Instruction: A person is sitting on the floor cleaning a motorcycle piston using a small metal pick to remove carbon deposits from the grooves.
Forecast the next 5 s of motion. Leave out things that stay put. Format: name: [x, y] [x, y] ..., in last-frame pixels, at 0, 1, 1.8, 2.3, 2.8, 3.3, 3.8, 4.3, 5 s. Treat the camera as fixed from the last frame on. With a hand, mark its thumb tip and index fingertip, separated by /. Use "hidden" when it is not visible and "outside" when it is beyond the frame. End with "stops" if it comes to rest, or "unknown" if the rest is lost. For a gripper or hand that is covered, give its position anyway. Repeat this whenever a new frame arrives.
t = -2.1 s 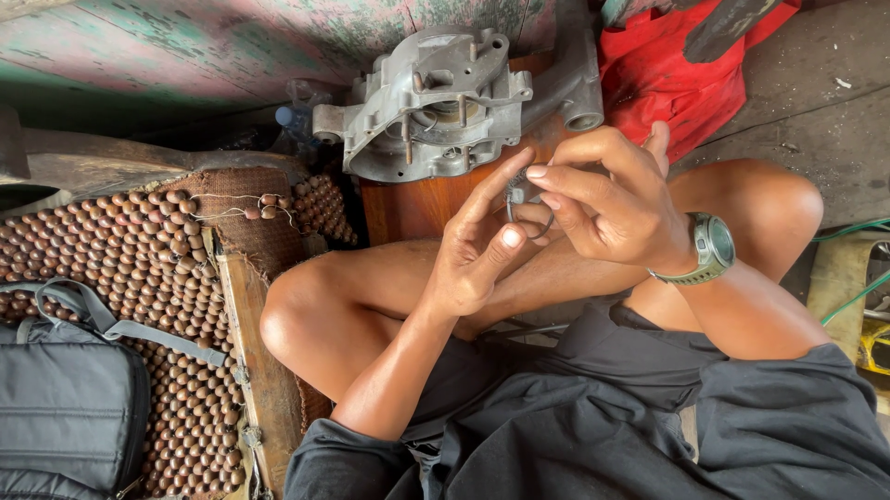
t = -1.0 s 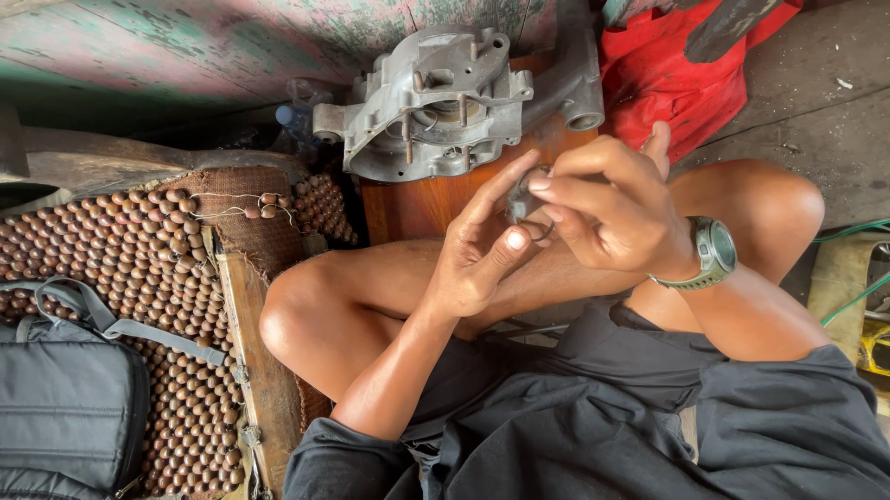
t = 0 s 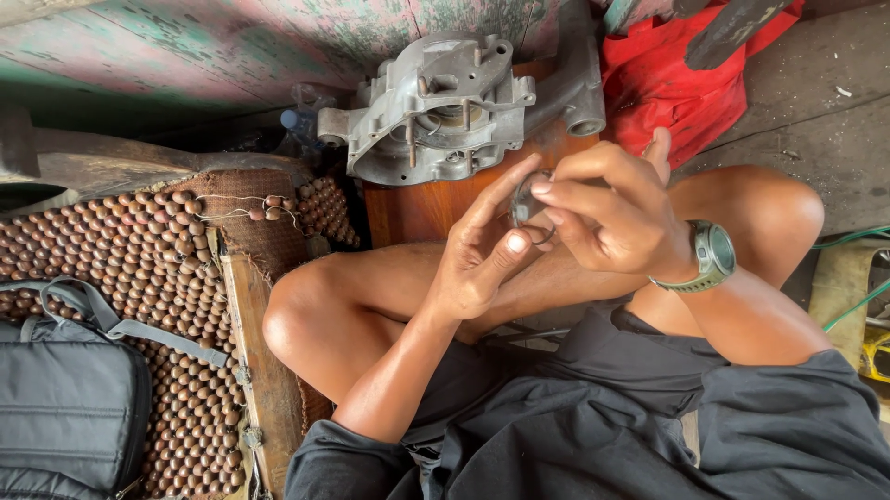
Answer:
flat metal file: [588, 183] [584, 177] [591, 176] [589, 161] [587, 172] [586, 160] [583, 176] [587, 163] [587, 159]
left hand: [529, 238]/[531, 165] [521, 230]/[522, 159] [524, 230]/[526, 158] [519, 225]/[521, 157] [513, 217]/[519, 156] [520, 229]/[517, 154] stops
right hand: [552, 202]/[536, 183] [548, 194]/[535, 183] [556, 189]/[538, 178] [558, 180]/[540, 165] [553, 190]/[532, 171] [553, 177]/[533, 162] [553, 187]/[531, 173] [555, 177]/[534, 165] [559, 174]/[537, 157]

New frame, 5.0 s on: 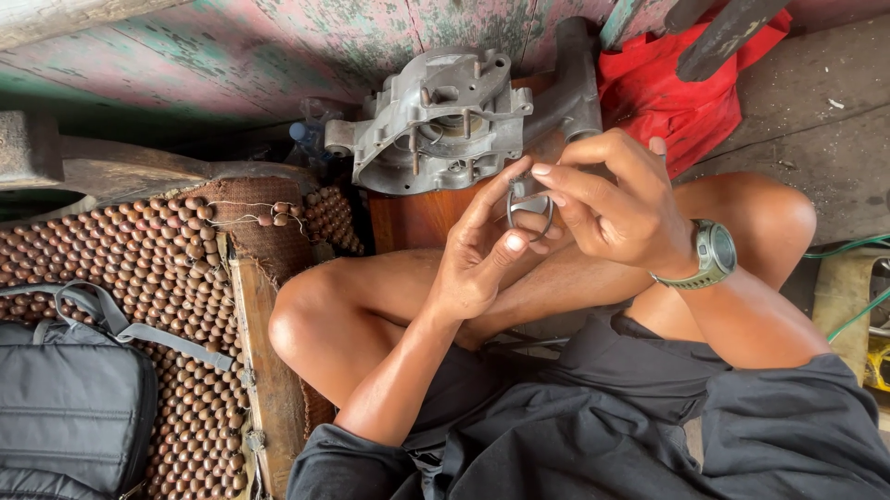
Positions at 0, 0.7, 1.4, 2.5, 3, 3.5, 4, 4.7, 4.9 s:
right hand: [558, 184]/[538, 168] [558, 180]/[533, 174] stops

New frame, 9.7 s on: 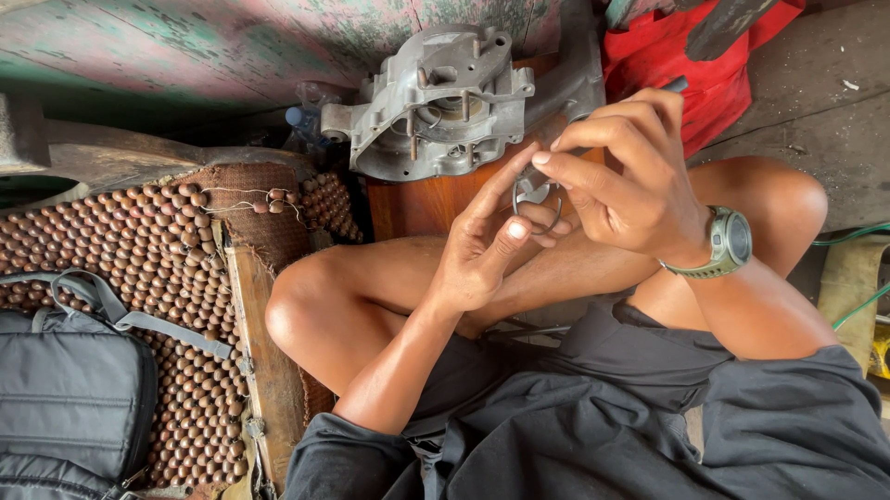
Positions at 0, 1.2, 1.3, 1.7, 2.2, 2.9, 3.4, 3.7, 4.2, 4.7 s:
thin metal piston ring: [537, 199] [536, 192] [540, 198] [541, 202] [517, 185] [514, 185] [512, 182] [520, 186] stops
flat metal file: [597, 139] [623, 135] [620, 143] [616, 162] [590, 160] [573, 146] [567, 153] [571, 148] [581, 139] [573, 151]
left hand: [530, 226]/[533, 152] [532, 224]/[527, 147] [535, 226]/[528, 149] [536, 221]/[527, 149] [511, 203]/[514, 141] [495, 202]/[503, 134] [497, 196]/[503, 138] [507, 202]/[505, 138] [524, 212]/[510, 139] [525, 213]/[516, 140]
right hand: [558, 164]/[536, 170] [525, 176]/[534, 159] [526, 183]/[541, 158] [557, 163]/[541, 170] [539, 163]/[525, 158] [527, 162]/[520, 155] [536, 158]/[514, 155] [541, 153]/[518, 149] [550, 149]/[520, 143] [547, 164]/[519, 155]

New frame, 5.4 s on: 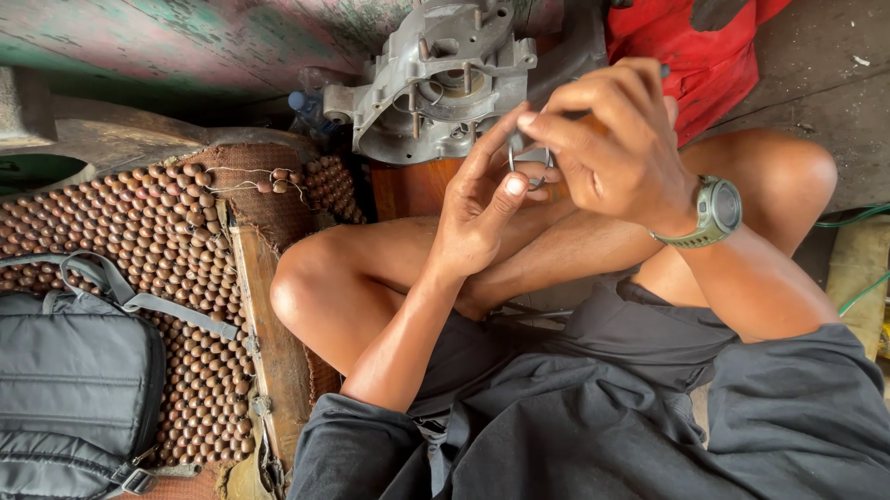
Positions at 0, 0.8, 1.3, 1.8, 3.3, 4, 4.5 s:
thin metal piston ring: [530, 157] [530, 158] [531, 159] [533, 157] [622, 375] [654, 431] [691, 496]
flat metal file: [585, 110] [583, 107] [583, 122] [588, 104] [708, 383] [750, 442] [791, 499]
left hand: [529, 181]/[522, 112] [530, 185]/[526, 116] [531, 185]/[528, 115] [533, 185]/[529, 116] [607, 401]/[619, 309] [644, 452]/[663, 365] outside/[699, 430]
right hand: [557, 132]/[524, 123] [562, 126]/[527, 120] [550, 137]/[524, 138] [564, 121]/[529, 120] [656, 388]/[624, 367] [692, 432]/[660, 418] [727, 476]/[701, 485]

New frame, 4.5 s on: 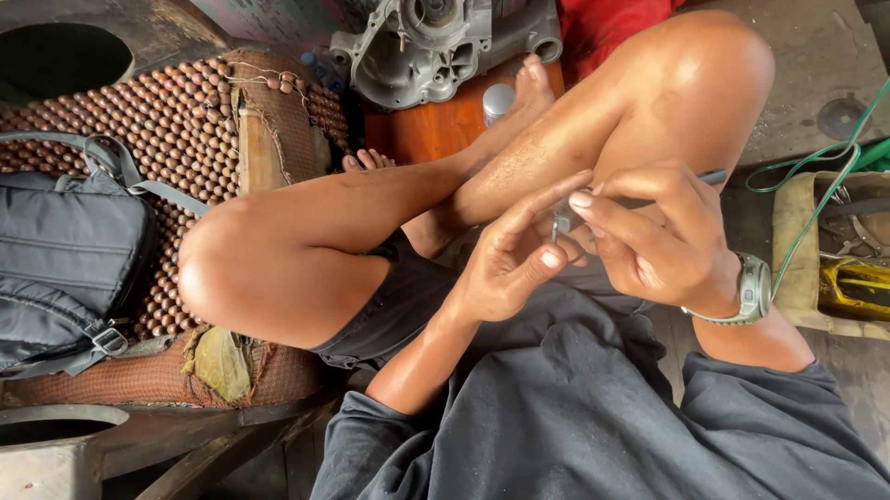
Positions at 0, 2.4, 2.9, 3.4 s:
thin metal piston ring: [572, 229] [558, 59] [542, 98] [507, 6]
left hand: [564, 252]/[579, 176] [541, 74]/[550, 30] [525, 103]/[533, 78] [479, 19]/outside

